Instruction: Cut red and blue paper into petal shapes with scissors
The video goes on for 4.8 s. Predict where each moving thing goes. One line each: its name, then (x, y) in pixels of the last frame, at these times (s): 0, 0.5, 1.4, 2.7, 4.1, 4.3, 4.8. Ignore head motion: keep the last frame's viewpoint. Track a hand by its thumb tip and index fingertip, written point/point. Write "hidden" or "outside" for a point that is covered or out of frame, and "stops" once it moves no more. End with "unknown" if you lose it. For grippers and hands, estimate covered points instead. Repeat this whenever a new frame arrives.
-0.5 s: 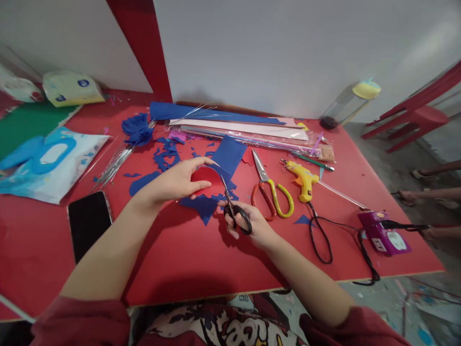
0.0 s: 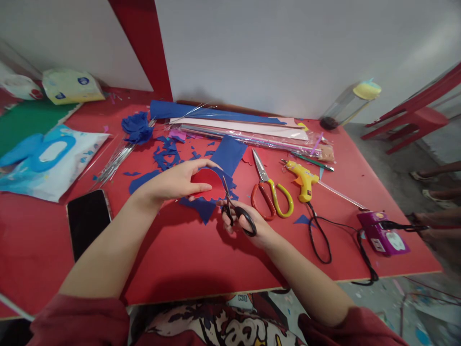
small black-handled scissors: (232, 207) (232, 207) (232, 207) (231, 208) (250, 206) (250, 208) (248, 203)
red scalloped petal template: (210, 184) (210, 185) (211, 185) (209, 186) (223, 207) (223, 208) (222, 202)
blue paper petal piece: (219, 173) (219, 174) (219, 174) (218, 175) (236, 199) (237, 200) (234, 194)
left hand: (212, 187)/(220, 173) (214, 190)/(220, 176) (214, 190)/(221, 176) (210, 188)/(219, 175) (228, 205)/(234, 199) (231, 200)/(228, 205) (225, 190)/(223, 197)
right hand: (240, 218)/(218, 207) (239, 217)/(217, 209) (240, 217)/(218, 211) (235, 220)/(217, 210) (234, 210)/(242, 199) (235, 210)/(244, 199) (229, 208)/(236, 195)

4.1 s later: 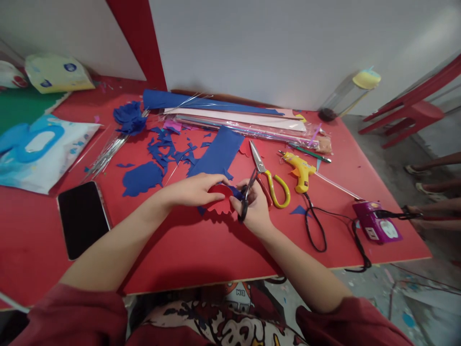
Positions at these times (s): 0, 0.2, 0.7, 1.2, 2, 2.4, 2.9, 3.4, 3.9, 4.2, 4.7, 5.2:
small black-handled scissors: (246, 196) (247, 197) (244, 192) (227, 199) (224, 202) (224, 200) (226, 198) stops
red scalloped petal template: (219, 197) (219, 198) (218, 193) (197, 165) (202, 171) (209, 175) (212, 181) stops
blue paper petal piece: (232, 189) (233, 190) (230, 184) (207, 158) (212, 167) (216, 168) (220, 172) stops
left hand: (224, 195)/(230, 189) (227, 189)/(224, 195) (221, 180)/(219, 187) (196, 155)/(196, 157) (200, 160)/(196, 161) (205, 166)/(204, 168) (209, 170)/(209, 173) stops
right hand: (230, 200)/(238, 189) (231, 200)/(240, 189) (225, 197)/(233, 185) (222, 209)/(216, 196) (226, 201)/(212, 205) (226, 200)/(211, 202) (228, 197)/(213, 201) (229, 198)/(220, 213) (227, 199)/(224, 212) (227, 198)/(225, 211) (227, 197)/(225, 210) (226, 199)/(218, 202)

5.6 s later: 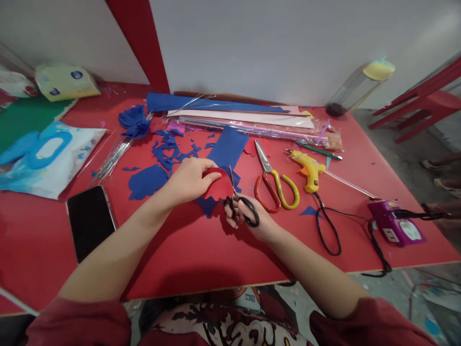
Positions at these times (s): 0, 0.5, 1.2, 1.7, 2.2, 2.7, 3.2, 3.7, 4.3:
red scalloped petal template: (220, 186) (221, 186) (217, 186) (215, 189) stops
left hand: (219, 173)/(218, 178) (219, 174)/(217, 179) (217, 173)/(215, 179) (220, 178)/(215, 186) (220, 179)/(214, 186) (220, 179)/(215, 186) (221, 182)/(215, 189) (224, 183)/(219, 189) (224, 182)/(219, 189)

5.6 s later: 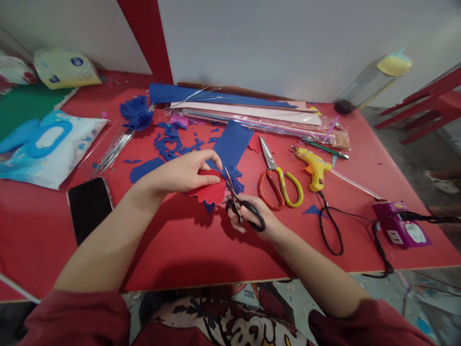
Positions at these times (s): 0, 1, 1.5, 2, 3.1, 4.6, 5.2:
red scalloped petal template: (211, 189) (215, 193) (216, 192) (216, 191) (213, 196) (211, 199) (209, 199)
right hand: (240, 209)/(224, 207) (240, 209)/(234, 213) (241, 208)/(237, 213) (239, 207)/(238, 212) (239, 209)/(233, 216) stops

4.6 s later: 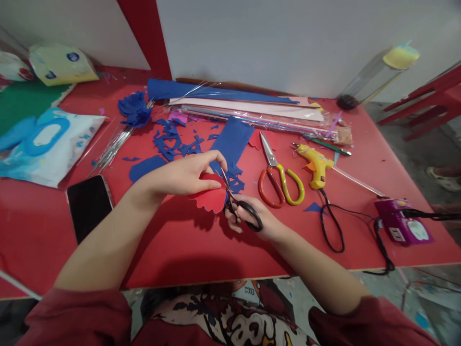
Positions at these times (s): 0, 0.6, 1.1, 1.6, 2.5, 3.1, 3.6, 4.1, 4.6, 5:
small black-handled scissors: (233, 200) (233, 201) (233, 202) (235, 202) (247, 191) (240, 195) (234, 192) stops
red scalloped petal template: (211, 196) (208, 197) (207, 197) (207, 194) (210, 185) (221, 194) (221, 206) (222, 199) (217, 206) (215, 210)
blue paper petal piece: (217, 170) (215, 171) (214, 171) (215, 170) (220, 171) (234, 188) (221, 199) (217, 186) (156, 176) (155, 172)
left hand: (216, 184)/(222, 174) (216, 186)/(220, 175) (216, 187)/(220, 174) (216, 185)/(222, 168) (220, 177)/(223, 158) (225, 183)/(221, 183) (227, 197)/(218, 190) (213, 181)/(211, 190) (160, 159)/(152, 158) (162, 170)/(150, 157)
right hand: (237, 208)/(235, 214) (235, 210)/(233, 214) (234, 212)/(229, 215) (234, 209)/(231, 213) (243, 190)/(231, 188) (234, 194)/(234, 181) (232, 197)/(229, 189) (232, 199)/(230, 186) (228, 207)/(222, 194) (227, 209)/(220, 198)

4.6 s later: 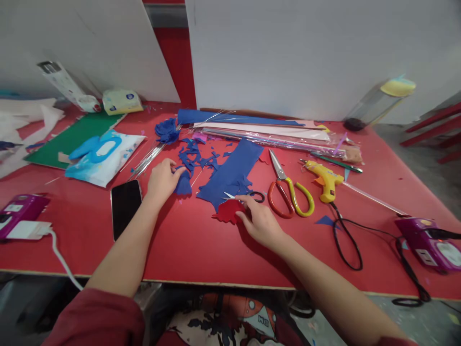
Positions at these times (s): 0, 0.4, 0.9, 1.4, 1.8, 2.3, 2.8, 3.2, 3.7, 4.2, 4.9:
small black-handled scissors: (243, 198) (243, 198) (243, 198) (243, 198) (243, 198) (243, 198) (243, 198) (243, 198) (239, 197) (242, 199) (256, 199)
red scalloped petal template: (229, 211) (228, 214) (227, 217) (225, 220) (225, 220) (223, 222) (222, 223) (224, 219) (237, 188) (243, 177) (253, 177)
blue paper petal piece: (181, 180) (180, 178) (178, 173) (173, 161) (169, 153) (175, 156) stops
stack of blue paper petals: (181, 189) (181, 189) (181, 189) (181, 189) (181, 189) (176, 178) (171, 168) (176, 167) (169, 173) stops
left hand: (184, 168)/(177, 168) (183, 178)/(175, 167) (181, 173)/(173, 171) unknown
right hand: (240, 212)/(235, 201) (239, 215)/(233, 204) (238, 218)/(231, 206) (236, 219)/(228, 209) (236, 220)/(227, 210) (236, 220)/(225, 213) (234, 221)/(224, 215) (236, 219)/(225, 210) (249, 201)/(240, 193) (249, 207)/(246, 183) (255, 209)/(253, 180)

